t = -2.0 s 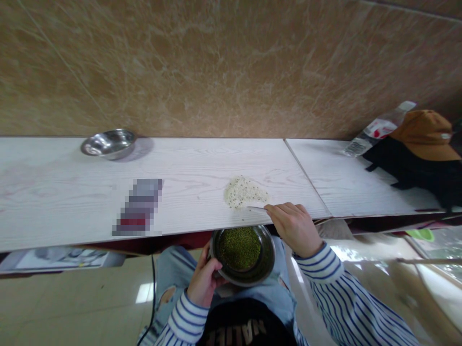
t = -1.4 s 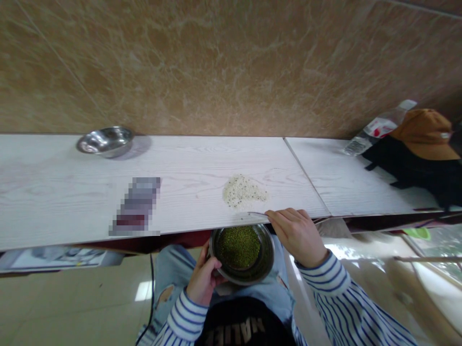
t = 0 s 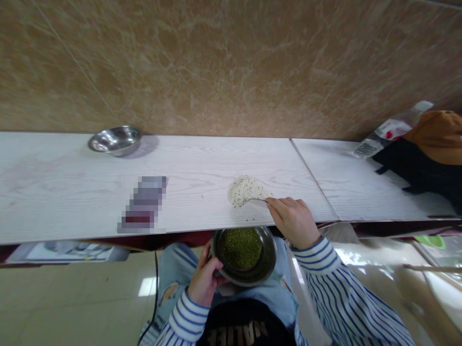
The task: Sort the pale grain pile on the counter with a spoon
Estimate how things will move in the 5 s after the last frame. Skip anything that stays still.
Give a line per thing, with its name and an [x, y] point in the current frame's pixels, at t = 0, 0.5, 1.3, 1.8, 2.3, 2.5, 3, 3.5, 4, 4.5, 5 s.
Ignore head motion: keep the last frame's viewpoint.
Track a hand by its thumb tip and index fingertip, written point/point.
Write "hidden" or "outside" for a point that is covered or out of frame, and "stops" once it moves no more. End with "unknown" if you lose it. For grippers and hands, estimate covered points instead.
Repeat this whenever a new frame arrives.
metal spoon: [260, 200] [254, 204] [259, 211] [259, 214] [266, 217] [266, 219] [262, 208] [256, 209] [257, 203] [256, 208] [255, 211]
right hand: [271, 207]/[266, 202] [266, 209]/[260, 205] [272, 217]/[266, 212] [272, 219]/[266, 215] [279, 222]/[273, 217] [280, 223]/[273, 218] [275, 213]/[269, 209] [267, 214]/[262, 210] [269, 209]/[263, 204] [268, 214]/[263, 210] [266, 215]/[262, 211]

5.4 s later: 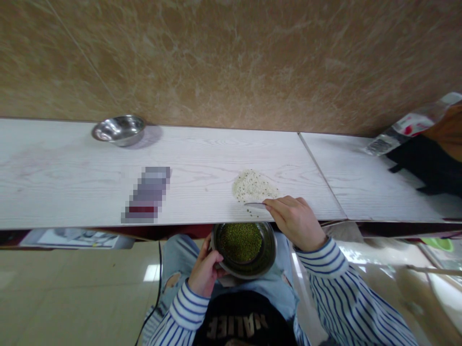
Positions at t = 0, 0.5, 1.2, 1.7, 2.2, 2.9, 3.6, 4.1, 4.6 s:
metal spoon: [257, 203] [260, 199] [261, 203] [258, 204] [257, 208] [254, 215] [257, 193] [259, 195] [255, 195]
right hand: [269, 208]/[263, 204] [273, 204]/[267, 200] [274, 208]/[267, 203] [269, 209]/[264, 205] [269, 211]/[263, 208] [267, 222]/[260, 217] [267, 200]/[263, 196] [270, 202]/[265, 198] [265, 202]/[261, 198]

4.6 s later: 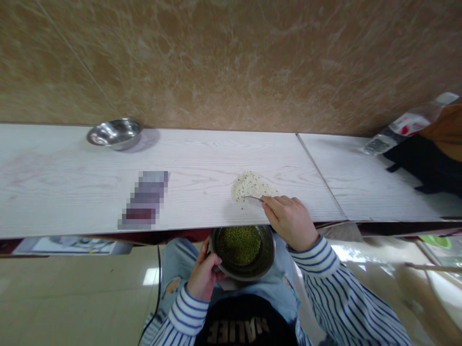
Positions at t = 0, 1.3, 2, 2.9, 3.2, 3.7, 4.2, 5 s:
metal spoon: [256, 198] [247, 200] [257, 191] [263, 200] [263, 204] [260, 209] [256, 203] [254, 206]
right hand: [266, 205]/[261, 201] [258, 207]/[253, 202] [267, 198]/[263, 194] [273, 207]/[269, 202] [274, 211]/[269, 206] [272, 216]/[266, 211] [266, 209]/[262, 205] [264, 213]/[259, 208]

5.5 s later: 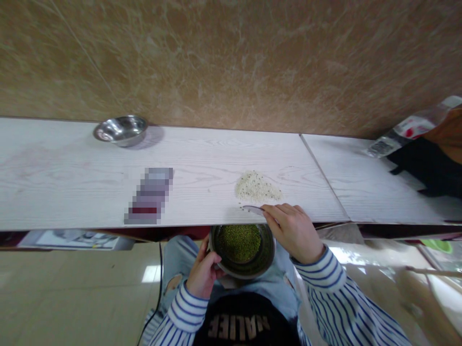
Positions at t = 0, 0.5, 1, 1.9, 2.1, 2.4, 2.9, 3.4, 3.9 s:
metal spoon: [255, 207] [251, 201] [243, 214] [253, 223] [268, 213] [264, 200] [244, 189] [256, 181] [263, 169]
pile of pale grains with green beans: [256, 187] [256, 187] [256, 187] [256, 187] [256, 187] [256, 187] [258, 183] [254, 178] [255, 182]
right hand: [266, 214]/[261, 209] [261, 208]/[257, 203] [254, 220]/[248, 216] [266, 232]/[259, 226] [278, 225]/[273, 217] [272, 212]/[267, 206] [249, 197]/[247, 194] [263, 187]/[261, 185] [270, 175]/[268, 173]

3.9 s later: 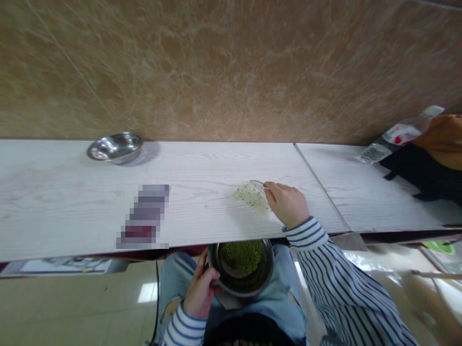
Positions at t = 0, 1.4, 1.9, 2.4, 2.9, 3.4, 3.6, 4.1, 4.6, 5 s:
metal spoon: [260, 183] [255, 202] [246, 212] [260, 218] [263, 214] [265, 214] [263, 221] [269, 225] [266, 226] [260, 220]
left hand: [218, 272]/[211, 247] [218, 278]/[210, 250] stops
right hand: [268, 189]/[265, 187] [265, 209]/[261, 204] [257, 219]/[252, 214] [271, 226]/[266, 220] [274, 222]/[269, 216] [275, 221]/[271, 217] [275, 226]/[270, 221] [280, 232]/[275, 228] [279, 234]/[272, 229] [271, 226]/[267, 222]

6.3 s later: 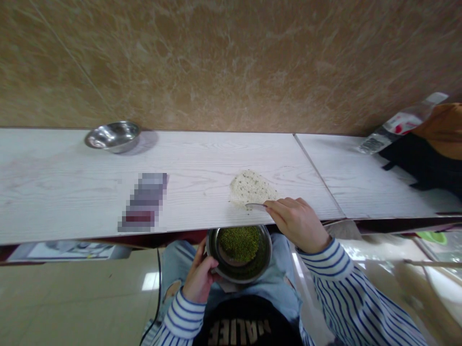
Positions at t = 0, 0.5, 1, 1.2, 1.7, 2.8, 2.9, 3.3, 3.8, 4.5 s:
metal spoon: [258, 204] [261, 208] [265, 211] [266, 210] [263, 212] [261, 206] [261, 206] [263, 204] [262, 207] [262, 208]
right hand: [269, 209]/[265, 206] [272, 214]/[267, 210] [276, 218]/[271, 214] [278, 217]/[273, 212] [275, 219]/[271, 215] [272, 213]/[267, 209] stops

